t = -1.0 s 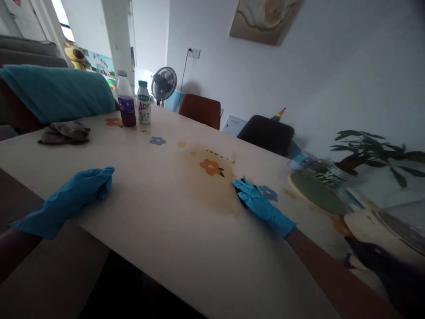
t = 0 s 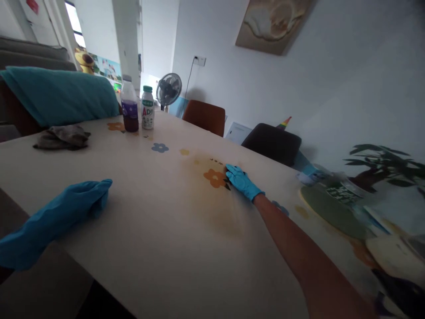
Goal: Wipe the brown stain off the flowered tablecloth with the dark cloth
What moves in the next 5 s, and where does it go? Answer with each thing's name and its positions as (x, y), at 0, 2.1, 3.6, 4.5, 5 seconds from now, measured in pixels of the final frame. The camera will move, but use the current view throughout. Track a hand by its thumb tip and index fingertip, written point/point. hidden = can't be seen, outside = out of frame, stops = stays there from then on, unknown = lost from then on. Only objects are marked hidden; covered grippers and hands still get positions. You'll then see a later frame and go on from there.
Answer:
dark wiping cloth: (230, 175) (254, 195) (227, 175) (204, 157) (194, 149)
left hand: (111, 180)/(94, 205) (125, 155)/(120, 170) (122, 152)/(119, 166) stops
right hand: (226, 173)/(223, 167) (250, 196)/(243, 186) (221, 175)/(219, 169) unknown

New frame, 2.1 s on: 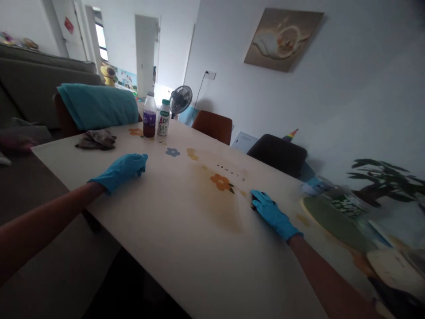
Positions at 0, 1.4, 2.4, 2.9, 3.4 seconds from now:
dark wiping cloth: (257, 201) (232, 180) (211, 163) (202, 155) (243, 178)
right hand: (254, 201)/(247, 192) (227, 181)/(225, 175) unknown

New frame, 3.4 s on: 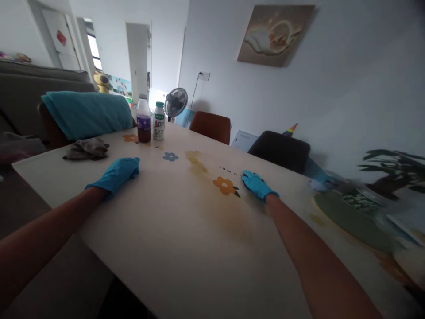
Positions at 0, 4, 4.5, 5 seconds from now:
dark wiping cloth: (246, 179) (203, 156) (244, 174) (270, 208)
right hand: (242, 177)/(238, 172) (199, 155)/(198, 154) (240, 171)/(238, 173) (268, 208)/(259, 198)

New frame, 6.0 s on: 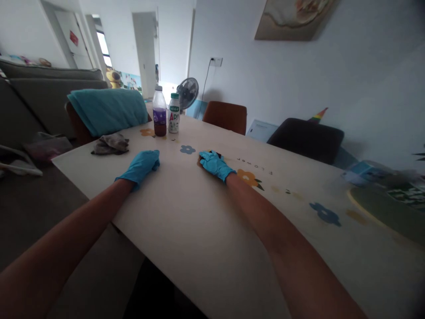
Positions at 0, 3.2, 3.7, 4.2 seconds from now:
dark wiping cloth: (207, 159) hidden (265, 204) (302, 228)

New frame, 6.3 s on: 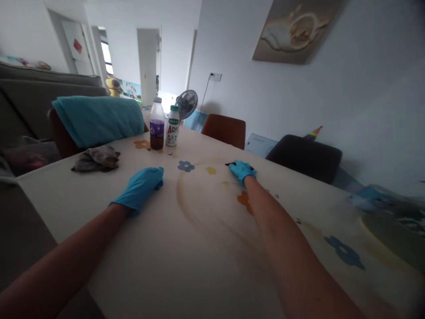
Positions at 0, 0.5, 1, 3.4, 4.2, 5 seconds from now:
dark wiping cloth: (237, 167) (262, 190) (301, 224) (248, 185) (302, 224) (240, 166)

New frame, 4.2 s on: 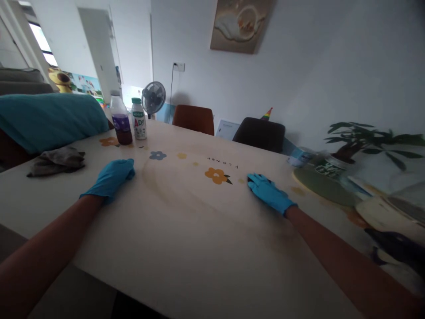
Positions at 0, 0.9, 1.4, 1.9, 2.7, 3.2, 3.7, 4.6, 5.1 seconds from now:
dark wiping cloth: (256, 183) (209, 149) (187, 158) (153, 174) (252, 207) (224, 214) (160, 186) (218, 162) (254, 194)
right hand: (250, 183)/(246, 176) (203, 149)/(202, 148) unknown

